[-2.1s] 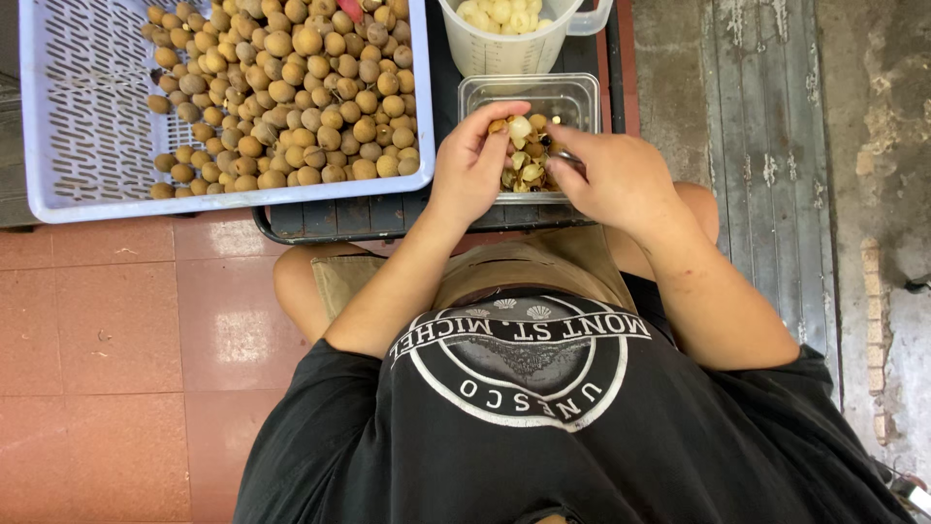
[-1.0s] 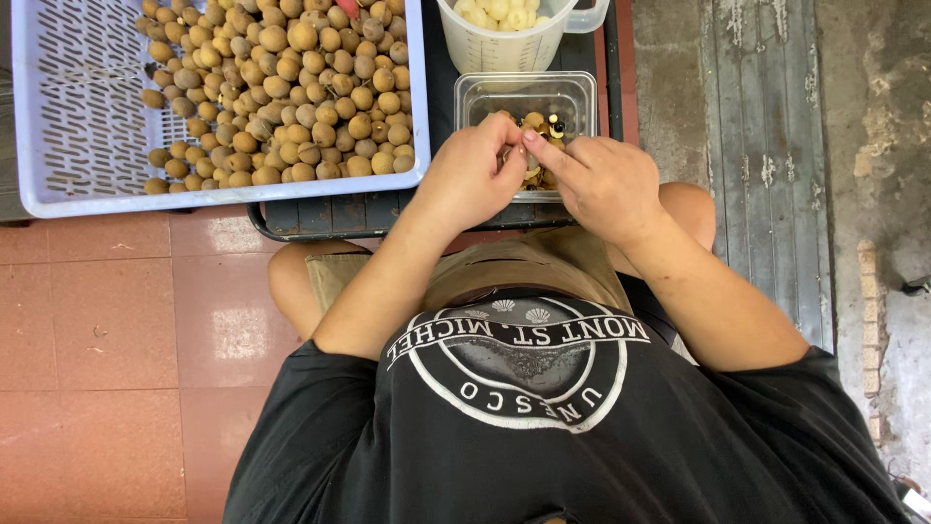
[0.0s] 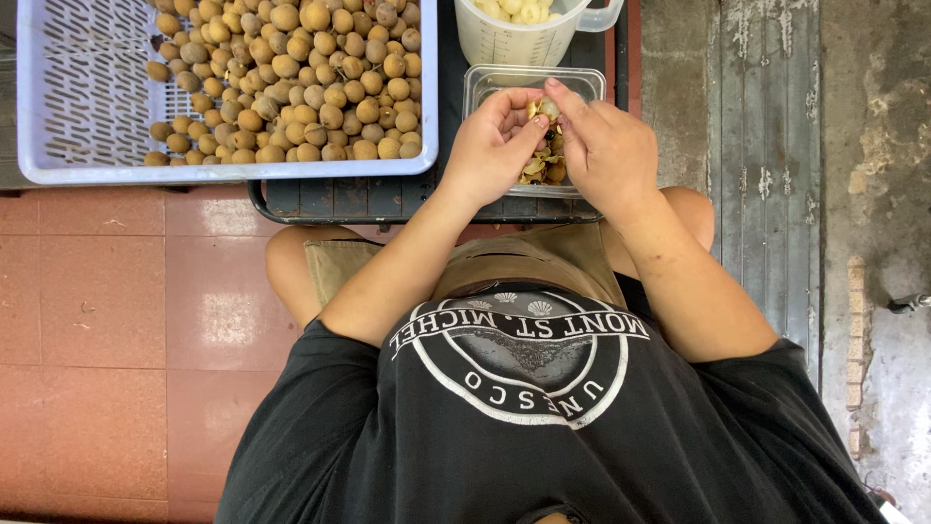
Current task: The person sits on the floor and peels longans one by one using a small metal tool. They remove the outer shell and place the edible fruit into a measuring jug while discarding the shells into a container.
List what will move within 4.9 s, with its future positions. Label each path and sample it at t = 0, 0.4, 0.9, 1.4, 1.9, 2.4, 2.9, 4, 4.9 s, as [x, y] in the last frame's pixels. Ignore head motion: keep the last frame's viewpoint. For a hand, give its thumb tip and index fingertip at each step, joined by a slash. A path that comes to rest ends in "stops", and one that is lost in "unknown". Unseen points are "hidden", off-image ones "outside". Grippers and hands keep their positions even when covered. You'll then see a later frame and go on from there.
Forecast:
small metal peeling tool: hidden hidden hidden hidden hidden hidden [604, 3] [662, 139] [655, 170]
left hand: [543, 123]/[543, 99] [535, 119]/[544, 101] [539, 111]/[550, 97] [533, 117]/[538, 98] [535, 109]/[533, 96] [529, 103]/[522, 98] [562, 146]/[565, 121] [344, 88]/[342, 43] unknown
right hand: [565, 124]/[549, 86] [556, 122]/[534, 85] [564, 110]/[554, 76] [553, 109]/[547, 74] [551, 98]/[542, 71] [553, 101]/[539, 76] [609, 13]/outside [651, 158]/[658, 111] [648, 186]/[654, 140]

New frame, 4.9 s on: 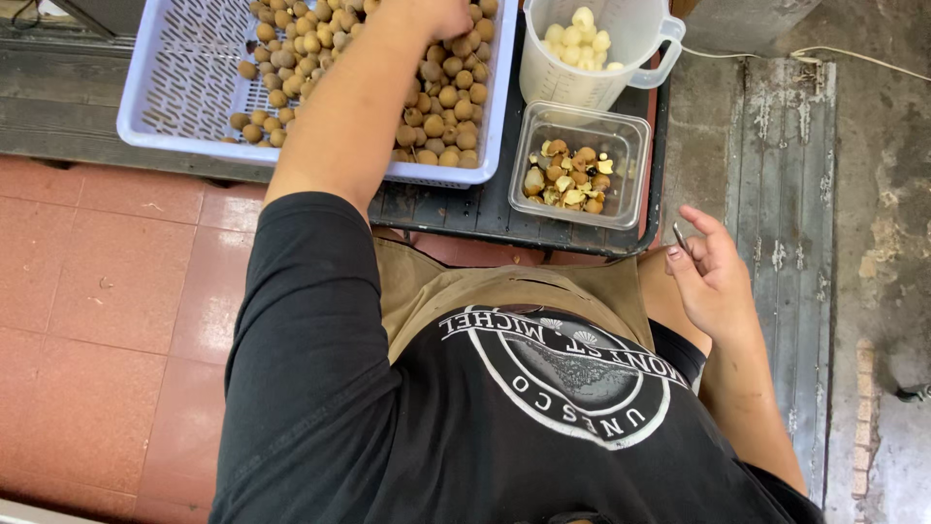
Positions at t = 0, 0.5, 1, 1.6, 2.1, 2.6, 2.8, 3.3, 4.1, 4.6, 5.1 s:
small metal peeling tool: [681, 239] [674, 232] [694, 238] [674, 245] [657, 230] hidden hidden hidden hidden hidden hidden
longan: hidden hidden hidden hidden hidden hidden hidden [551, 122] [562, 189] [567, 173] [558, 180]
right hand: [673, 252]/[683, 212] [668, 248]/[681, 203] [690, 256]/[703, 216] [666, 261]/[682, 222] [654, 246]/[664, 203] unknown

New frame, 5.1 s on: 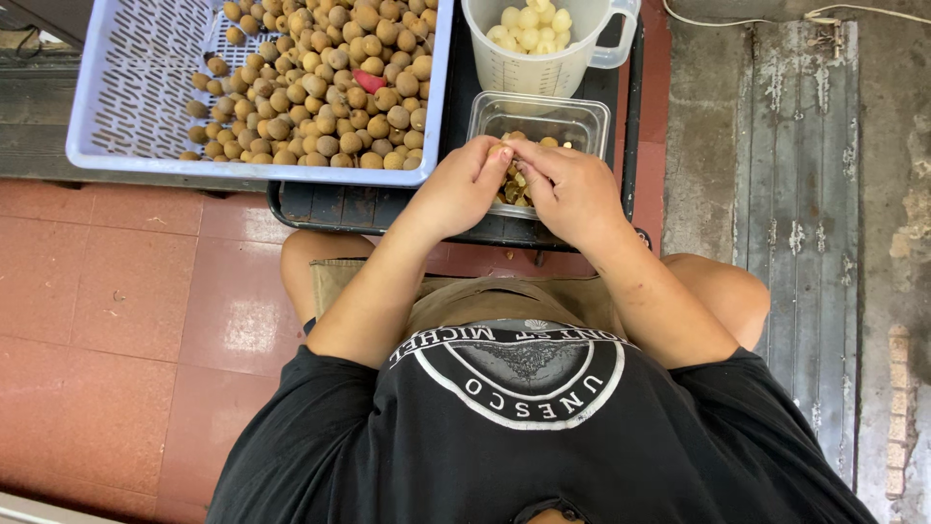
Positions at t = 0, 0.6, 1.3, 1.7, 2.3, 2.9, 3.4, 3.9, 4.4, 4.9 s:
small metal peeling tool: hidden [553, 159] [543, 149] [540, 148] [529, 165] [529, 168] [532, 181] [537, 171] [552, 167] [586, 136]
longan: [506, 148] [517, 146] [518, 140] [518, 147] [516, 160] [515, 167] [520, 174] [521, 165] [535, 161] [554, 150]
left hand: [511, 156]/[511, 161] [524, 166]/[519, 135] [520, 161]/[513, 123] [523, 163]/[518, 128] [511, 115]/[526, 155] [511, 128]/[517, 165] [516, 133]/[514, 176] [514, 130]/[519, 179] [525, 126]/[531, 175] [546, 159]/[557, 130]
right hand: [527, 161]/[511, 138] [563, 175]/[565, 150] [553, 162]/[546, 151] [553, 163]/[551, 148] [538, 179]/[545, 168] [538, 178]/[541, 170] [537, 177]/[530, 193] [545, 170]/[532, 186] [559, 165]/[552, 186] [594, 142]/[577, 140]

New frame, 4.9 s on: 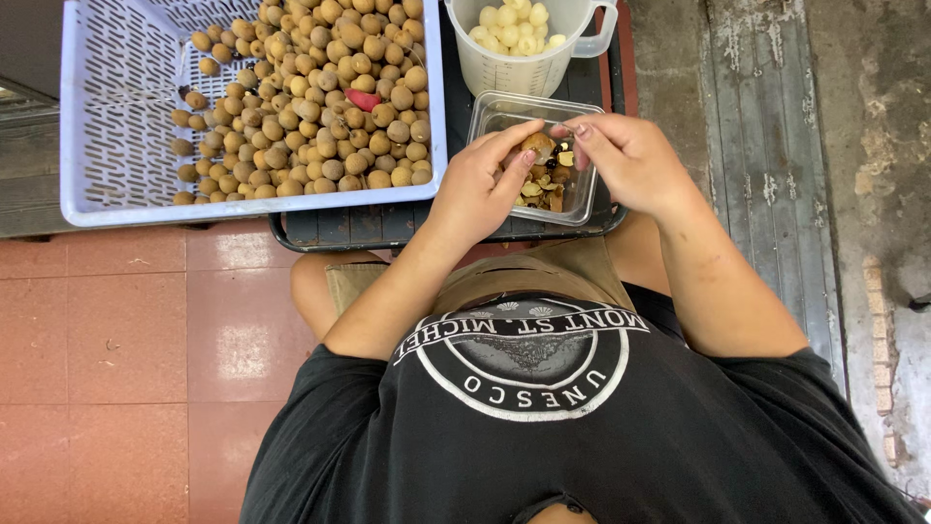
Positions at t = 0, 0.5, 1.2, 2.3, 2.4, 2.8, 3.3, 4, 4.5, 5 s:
small metal peeling tool: [567, 130] [563, 132] [557, 136] hidden hidden hidden hidden hidden [557, 23] hidden
longan: [537, 147] [536, 146] [536, 147] [526, 159] [533, 163] [532, 153] [556, 118] [541, 110] hidden hidden
left hand: [530, 157]/[538, 127] [535, 161]/[538, 125] [517, 144]/[531, 132] [523, 148]/[518, 120] [524, 147]/[518, 119] [520, 133]/[514, 108] [535, 135]/[526, 77] [508, 131]/[524, 102] [501, 140]/[512, 129] [387, 44]/[383, 34]
right hand: [576, 134]/[558, 134] [566, 170]/[543, 140] [563, 151]/[555, 131] [560, 178]/[536, 150] [558, 174]/[537, 148] [557, 160]/[543, 141] [565, 127]/[550, 106] [560, 120]/[542, 100] [574, 32]/outside [591, 133]/[576, 109]

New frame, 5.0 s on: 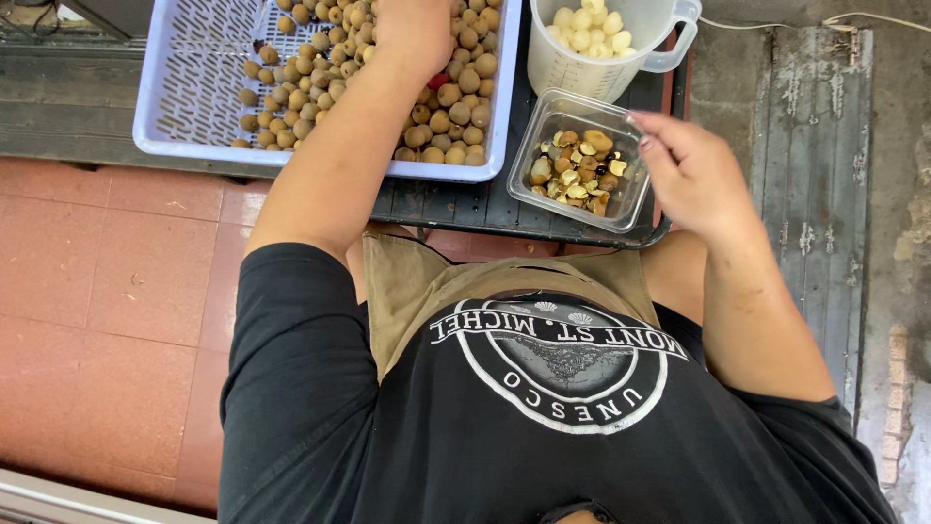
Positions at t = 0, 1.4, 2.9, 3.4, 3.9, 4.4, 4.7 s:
longan: hidden [593, 146] [582, 153] [581, 161] [580, 170] [588, 172] [572, 150]
left hand: [449, 24]/[447, 13] [588, 176]/[588, 157] [578, 159]/[586, 134] [574, 137]/[581, 152] [583, 130]/[584, 178] [588, 148]/[572, 182] [567, 119]/[575, 173]
right hand: [646, 142]/[634, 116] [622, 119]/[611, 92] [601, 171]/[612, 166] [604, 174]/[618, 167] [607, 183]/[620, 183] [602, 183]/[599, 208] [594, 160]/[586, 183]

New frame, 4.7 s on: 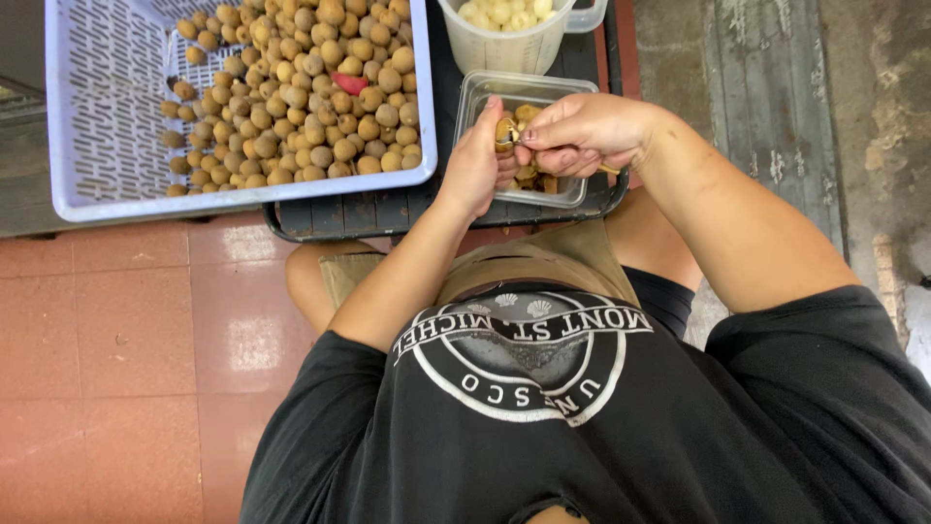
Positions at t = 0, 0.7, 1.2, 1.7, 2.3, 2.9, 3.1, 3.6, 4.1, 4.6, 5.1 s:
small metal peeling tool: [516, 137] [536, 138] [537, 138] [539, 138] [547, 143] hidden hidden hidden hidden hidden [697, 121]
longan: [506, 132] [519, 130] [520, 131] [520, 128] [517, 130] [531, 145] [533, 145] [558, 150] [551, 158] [639, 118] [654, 101]
left hand: [494, 102]/[515, 155] [512, 141]/[520, 98] [511, 143]/[519, 106] [507, 135]/[516, 106] [509, 136]/[513, 99] [526, 150]/[529, 124] [526, 155]/[533, 128] [548, 133]/[554, 128] [547, 147]/[551, 144] [625, 98]/[635, 94] [636, 108]/[647, 76]
right hand: [527, 138]/[525, 163] [553, 146]/[531, 116] [547, 151]/[524, 119] [547, 142]/[535, 116] [560, 157]/[548, 126] [562, 166]/[532, 131] [565, 166]/[535, 132] [580, 166]/[566, 131] [575, 173]/[549, 144] [656, 146]/[648, 122] [678, 134]/[683, 107]

